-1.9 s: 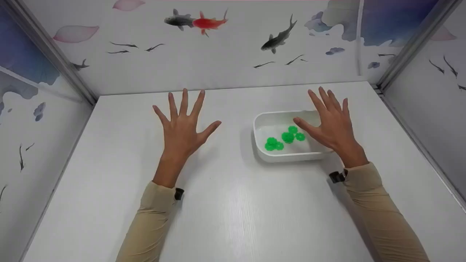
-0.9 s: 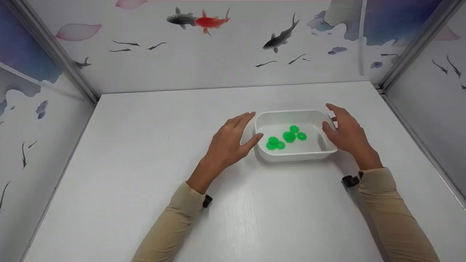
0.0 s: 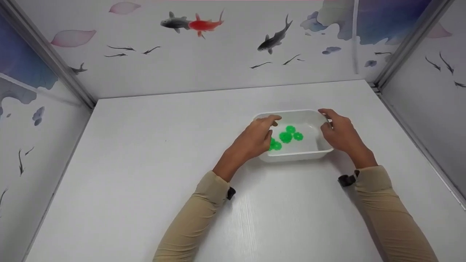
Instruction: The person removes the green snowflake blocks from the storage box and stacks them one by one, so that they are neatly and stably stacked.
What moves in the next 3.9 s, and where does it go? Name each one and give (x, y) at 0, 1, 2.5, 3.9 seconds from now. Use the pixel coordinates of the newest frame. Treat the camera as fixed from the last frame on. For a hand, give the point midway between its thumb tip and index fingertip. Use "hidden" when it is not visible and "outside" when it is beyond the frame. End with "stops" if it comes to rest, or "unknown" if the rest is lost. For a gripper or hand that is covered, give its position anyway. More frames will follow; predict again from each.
green snowflake block: (273, 141) hidden hidden (261, 129)
left hand: (279, 127) (275, 142) (276, 142) (267, 130)

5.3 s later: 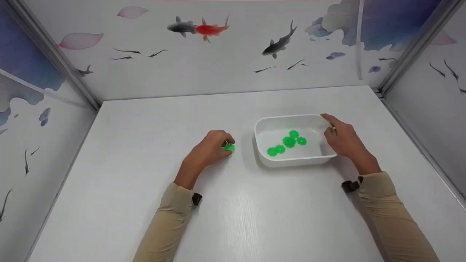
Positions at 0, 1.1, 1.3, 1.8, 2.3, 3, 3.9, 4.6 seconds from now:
left hand: (236, 148) (234, 150) (235, 151) (242, 148) (256, 145) (279, 140) (280, 149) (278, 151)

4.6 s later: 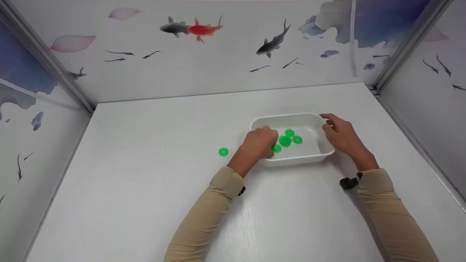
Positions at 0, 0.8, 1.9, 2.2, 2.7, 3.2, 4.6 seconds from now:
green snowflake block: hidden (274, 144) (255, 138) (249, 139) (235, 138) (224, 147) (223, 151)
left hand: (274, 150) (280, 146) (263, 141) (257, 142) (242, 141) (232, 147) (231, 150)

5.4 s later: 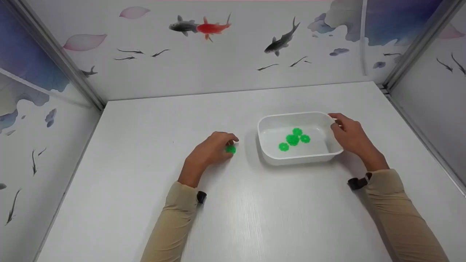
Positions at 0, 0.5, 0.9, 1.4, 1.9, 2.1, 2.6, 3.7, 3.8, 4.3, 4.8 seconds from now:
green snowflake block: (284, 147) (284, 147) (284, 147) (284, 147) (284, 147) (284, 147) (286, 145) (286, 142) (286, 142) (288, 136) (278, 132)
left hand: (238, 147) (252, 141) (270, 143) (285, 145) (291, 146) (292, 144) (291, 146) (291, 143) (292, 142) (294, 137) (283, 135)

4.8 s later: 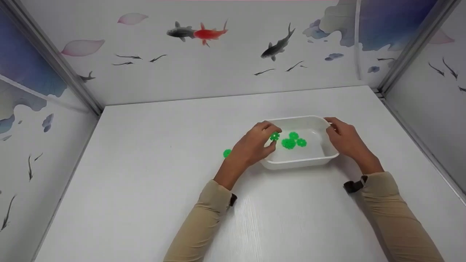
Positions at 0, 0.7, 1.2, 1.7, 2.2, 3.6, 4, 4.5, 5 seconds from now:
green snowflake block: (275, 136) (241, 133) (231, 144) (226, 147) (227, 152) stops
left hand: (280, 138) (249, 136) (239, 146) (235, 150) (234, 154) stops

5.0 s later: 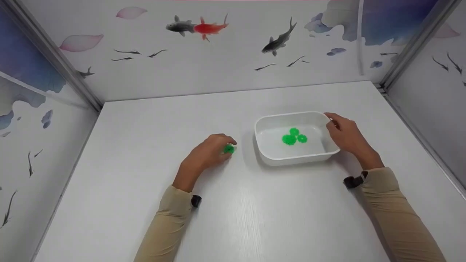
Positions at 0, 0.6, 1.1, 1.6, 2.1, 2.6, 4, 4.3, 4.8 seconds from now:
green snowflake block: (288, 139) (288, 139) (288, 139) (288, 139) (288, 139) (288, 139) (293, 137) (295, 132) (278, 126)
left hand: (237, 150) (246, 137) (264, 134) (282, 133) (293, 134) (299, 137) (297, 138) (301, 135) (285, 130)

